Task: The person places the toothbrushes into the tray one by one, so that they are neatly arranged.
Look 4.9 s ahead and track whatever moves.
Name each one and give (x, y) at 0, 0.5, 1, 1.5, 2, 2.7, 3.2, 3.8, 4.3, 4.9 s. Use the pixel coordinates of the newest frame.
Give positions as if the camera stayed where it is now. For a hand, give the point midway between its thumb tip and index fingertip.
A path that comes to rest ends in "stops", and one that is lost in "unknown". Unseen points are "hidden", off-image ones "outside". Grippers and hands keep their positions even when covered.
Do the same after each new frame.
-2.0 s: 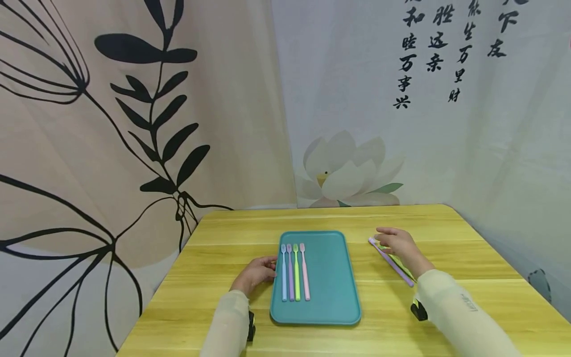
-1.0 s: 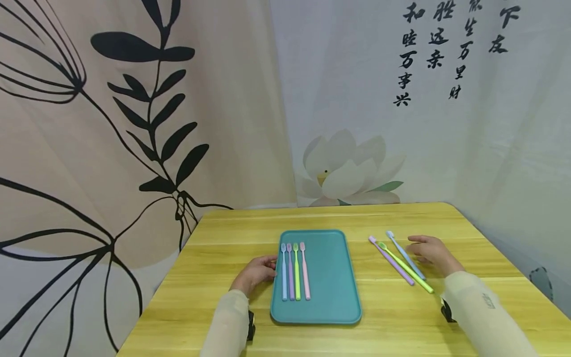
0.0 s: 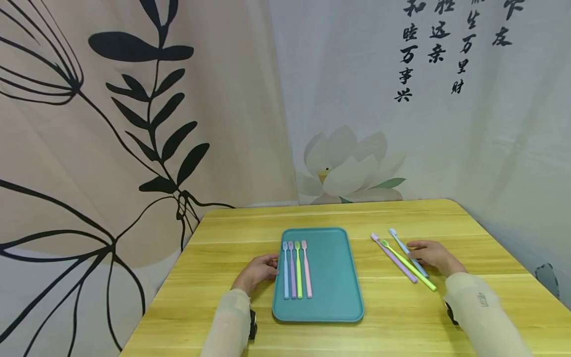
light blue toothbrush: (410, 253) (410, 253) (410, 253) (411, 251) (413, 245) (408, 237) (399, 232) (386, 231) (377, 231) (368, 233)
right hand: (402, 249) (402, 250) (402, 251) (404, 249) (408, 244) (401, 237) (390, 234) (378, 231) (368, 229) (360, 233)

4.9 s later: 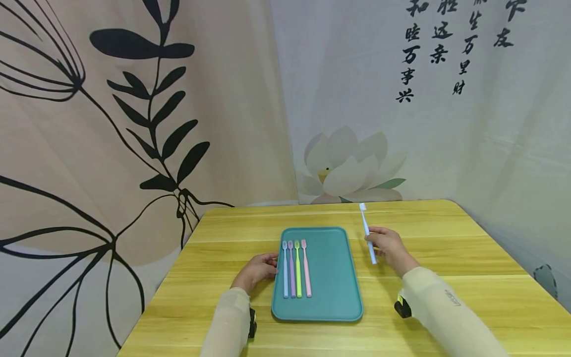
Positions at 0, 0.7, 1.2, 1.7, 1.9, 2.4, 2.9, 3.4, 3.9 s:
light blue toothbrush: (368, 233) (354, 239) (343, 244) (338, 249) (335, 249) (327, 255) (323, 260) (322, 263) (318, 266)
right hand: (360, 233) (346, 240) (336, 244) (331, 248) (328, 249) (321, 256) (316, 260) (315, 262) (314, 265)

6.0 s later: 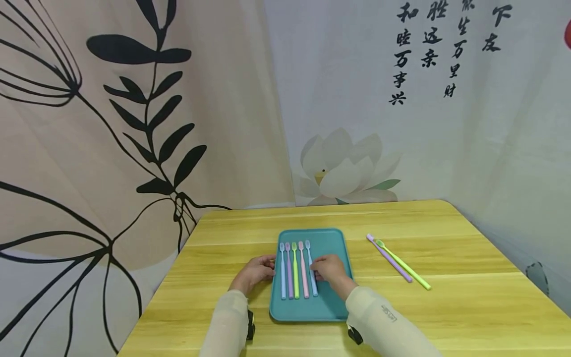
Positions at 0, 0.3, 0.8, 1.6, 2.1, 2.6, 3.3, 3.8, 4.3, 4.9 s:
right hand: (306, 265) (307, 264) (307, 258) (327, 241) (345, 235) (362, 236) (386, 242) (393, 252) (396, 258) (395, 261)

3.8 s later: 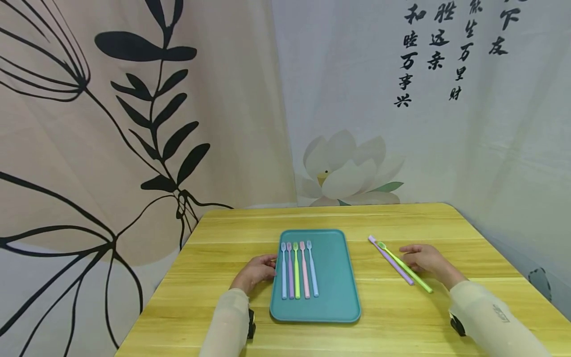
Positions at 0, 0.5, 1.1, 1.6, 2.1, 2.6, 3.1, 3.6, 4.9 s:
lime green toothbrush: (405, 267) (405, 267) (406, 266) (406, 266) (407, 265) (408, 261) (406, 253) (399, 246) (383, 241)
right hand: (395, 254) (398, 260) (397, 263) (397, 263) (399, 262) (401, 257) (399, 250) (391, 243) (376, 238)

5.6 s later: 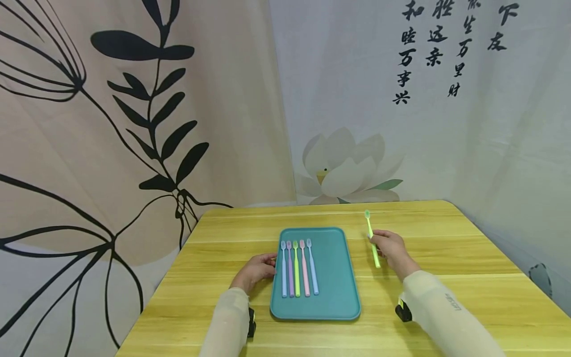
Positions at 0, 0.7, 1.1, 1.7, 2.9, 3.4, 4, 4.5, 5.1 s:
lime green toothbrush: (373, 239) (363, 239) (359, 240) (349, 244) (332, 254) (326, 259) (324, 262) stops
right hand: (366, 236) (358, 237) (353, 238) (343, 242) (326, 251) (320, 256) (318, 258) (317, 262) (316, 263)

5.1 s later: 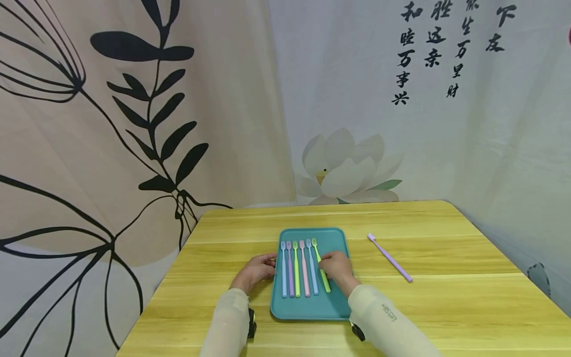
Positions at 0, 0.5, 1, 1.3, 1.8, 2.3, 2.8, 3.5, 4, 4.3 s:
right hand: (315, 263) (315, 263) (315, 262) (315, 261) (315, 254) (319, 244) (339, 233) (360, 233) (374, 237) (381, 241)

